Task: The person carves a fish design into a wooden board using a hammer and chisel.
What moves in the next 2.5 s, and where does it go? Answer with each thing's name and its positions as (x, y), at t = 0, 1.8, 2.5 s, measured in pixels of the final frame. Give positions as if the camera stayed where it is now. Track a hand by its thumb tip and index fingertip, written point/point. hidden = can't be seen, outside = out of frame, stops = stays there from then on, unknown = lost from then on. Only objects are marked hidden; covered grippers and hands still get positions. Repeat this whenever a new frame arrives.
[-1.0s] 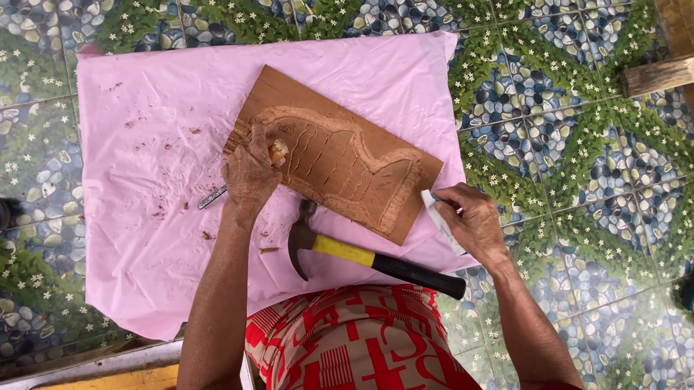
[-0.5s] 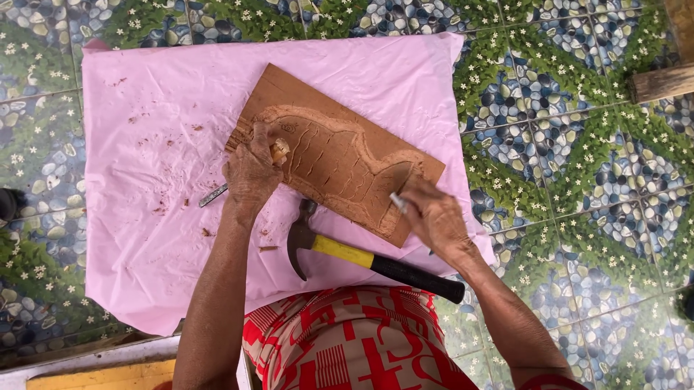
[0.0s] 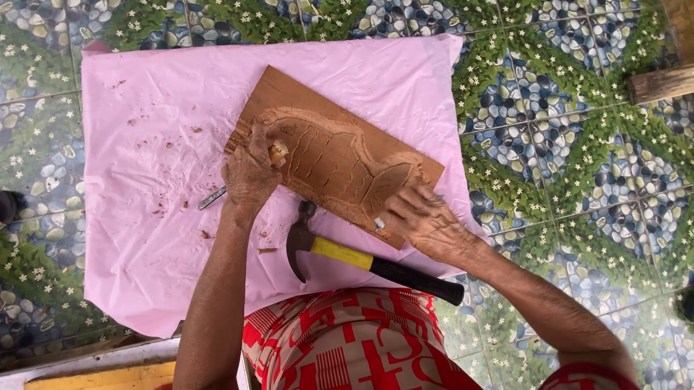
small white brush-like tool: (388, 223) (415, 179) (392, 152)
chisel with amber handle: (247, 174) (247, 175) (244, 194)
left hand: (279, 162)/(267, 137) (280, 159)/(265, 137) (278, 190)/(274, 154)
right hand: (388, 217)/(388, 216) (420, 175)/(420, 174) (391, 145)/(387, 138)

